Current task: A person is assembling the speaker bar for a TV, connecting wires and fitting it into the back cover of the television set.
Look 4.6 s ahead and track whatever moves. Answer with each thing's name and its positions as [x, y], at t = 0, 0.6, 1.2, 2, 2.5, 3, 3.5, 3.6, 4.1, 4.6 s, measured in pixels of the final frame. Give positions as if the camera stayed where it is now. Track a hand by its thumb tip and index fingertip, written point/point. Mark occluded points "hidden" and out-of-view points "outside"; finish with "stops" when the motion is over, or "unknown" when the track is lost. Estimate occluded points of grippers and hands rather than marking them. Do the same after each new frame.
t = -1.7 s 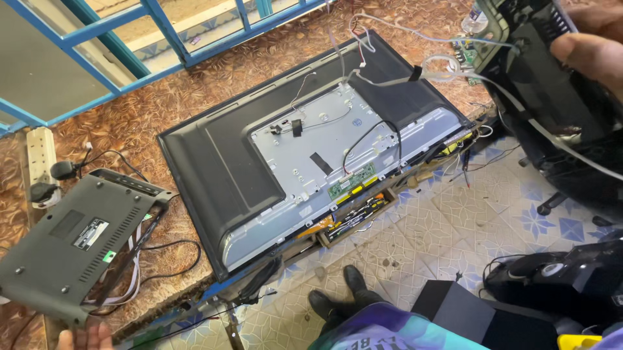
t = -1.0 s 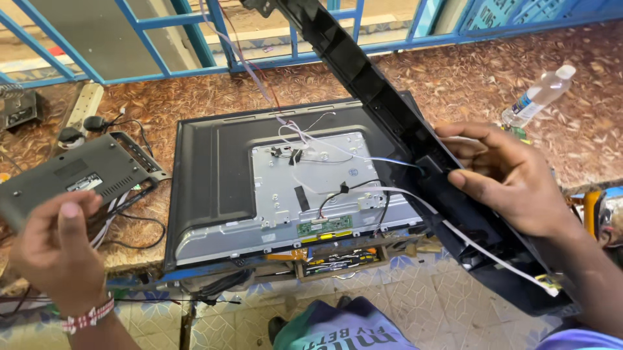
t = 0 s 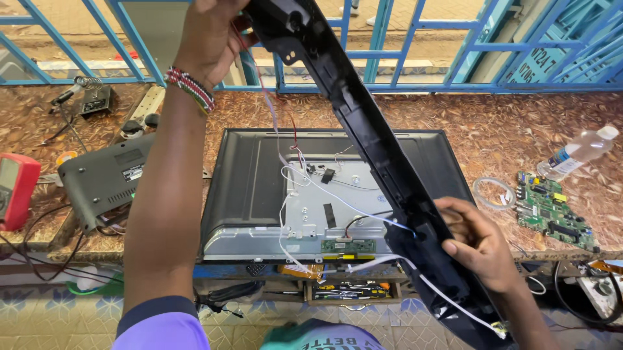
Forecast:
long black plastic speaker bar housing with wires: [370, 141] [303, 186] [259, 324] [325, 347] outside [244, 337] [247, 325] [248, 323] [244, 320] [253, 326]
small black rectangular speaker: hidden [223, 107] [243, 227] [262, 339] [242, 337] [248, 345] [260, 337] [261, 334] [256, 331] [264, 340]
left hand: [247, 0]/outside [211, 112]/[218, 105] [185, 290]/[206, 349] outside/[261, 343] [191, 330]/[218, 306] [199, 339]/[231, 307] [212, 330]/[247, 303] [212, 329]/[247, 302] [213, 329]/[246, 301] [224, 339]/[265, 311]
right hand: [444, 251]/[438, 210] [407, 302]/[378, 275] [364, 289]/[342, 299] outside outside outside/[252, 331] [247, 345]/[268, 331] [248, 347]/[267, 330] [248, 339]/[251, 314] [256, 344]/[259, 320]

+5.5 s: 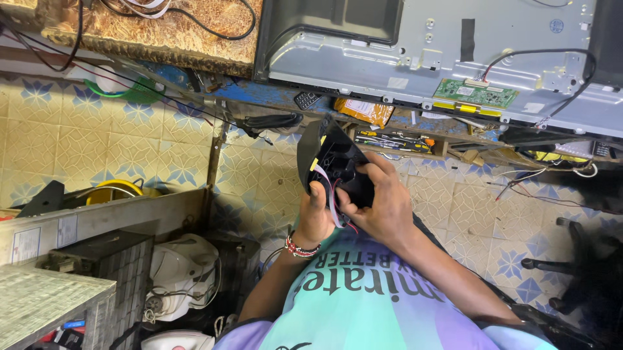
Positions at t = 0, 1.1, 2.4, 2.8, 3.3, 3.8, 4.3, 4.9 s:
long black plastic speaker bar housing with wires: [341, 171] [369, 201] [361, 190] [354, 181] [351, 177] [355, 180] [345, 171] [348, 166]
small black rectangular speaker: [358, 190] [375, 201] [368, 200] [360, 195] [357, 196] [357, 185] [350, 181] [369, 177]
left hand: [316, 190]/[343, 182] [341, 199]/[358, 187] [330, 191]/[350, 168] [330, 179]/[349, 158] [327, 171]/[350, 152] [325, 163]/[349, 147] [324, 158]/[352, 148] [349, 175]/[348, 156]
right hand: [341, 193]/[360, 168] [358, 188]/[361, 176] [357, 186]/[355, 182] [358, 179]/[354, 178] [355, 179]/[357, 177] [390, 183]/[396, 178] [350, 199]/[354, 168] [363, 195]/[368, 171]

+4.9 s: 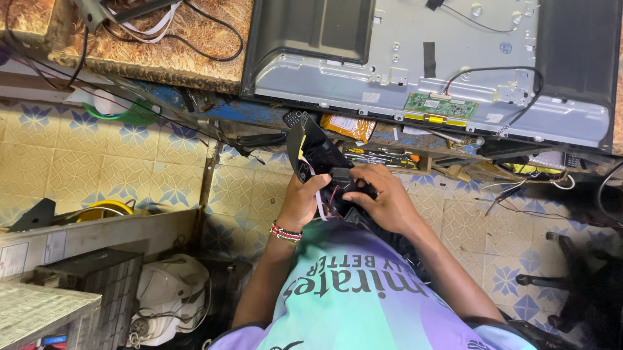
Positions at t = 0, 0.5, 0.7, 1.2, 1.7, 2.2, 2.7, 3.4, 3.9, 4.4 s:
long black plastic speaker bar housing with wires: [331, 175] [346, 186] [344, 181] [345, 183] [342, 177] [342, 175] [351, 176] [360, 176] stops
small black rectangular speaker: [350, 185] [360, 191] [359, 186] [359, 187] [368, 188] [370, 188] [380, 186] [388, 189] stops
left hand: [333, 183]/[331, 166] [343, 193]/[335, 167] [343, 190]/[336, 164] [345, 189]/[335, 164] [352, 186]/[338, 163] [352, 189]/[338, 161] [360, 189]/[344, 161] [371, 192]/[352, 168] stops
right hand: [345, 202]/[349, 179] [380, 180]/[375, 164] [375, 188]/[372, 176] [374, 192]/[370, 180] [361, 195]/[360, 184] [362, 192]/[361, 183] [373, 193]/[369, 188] [380, 194]/[380, 188] [383, 194]/[384, 193] [386, 195]/[385, 192]

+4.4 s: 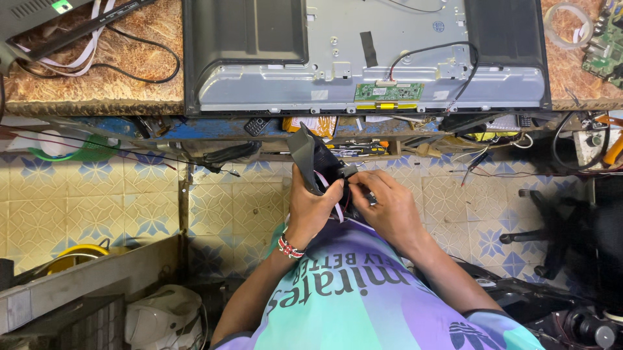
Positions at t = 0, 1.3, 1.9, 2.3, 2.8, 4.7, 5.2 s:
long black plastic speaker bar housing with wires: [329, 173] [332, 174] [328, 174] [329, 177] [339, 200] outside outside
small black rectangular speaker: [358, 184] [356, 177] [344, 170] [346, 179] [333, 202] hidden outside
left hand: [342, 189]/[318, 172] [342, 193]/[322, 173] [341, 195]/[326, 168] [338, 197]/[325, 171] [316, 202]/[313, 180] unknown
right hand: [352, 190]/[351, 187] [351, 192]/[349, 184] [342, 188]/[340, 176] [338, 189]/[339, 176] [379, 187]/[372, 181] outside outside

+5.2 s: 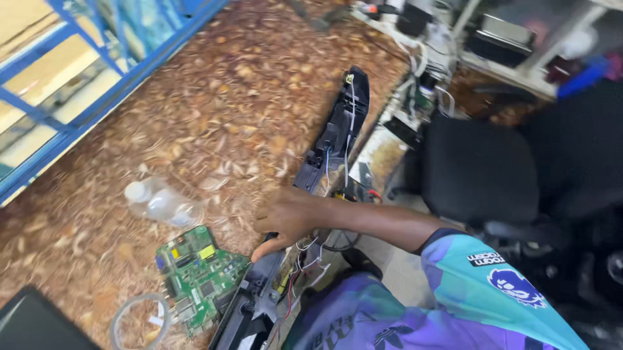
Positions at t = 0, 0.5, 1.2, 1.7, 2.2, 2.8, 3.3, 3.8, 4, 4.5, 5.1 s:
long black plastic speaker bar housing with wires: [297, 199] [283, 201] [288, 186] [290, 191] [289, 183] [290, 189] [290, 187] [291, 191] stops
small black rectangular speaker: [241, 316] [300, 290] [307, 269] [306, 272] [307, 269] [311, 268] stops
right hand: [260, 269]/[275, 236] [266, 212]/[257, 201] [341, 246]/[333, 242] [327, 299]/[326, 285] [331, 291]/[331, 285] [353, 283]/[344, 277] [353, 293]/[342, 282] [341, 286]/[337, 275] [341, 284]/[337, 276] [339, 292]/[340, 284] [340, 288]/[338, 282]

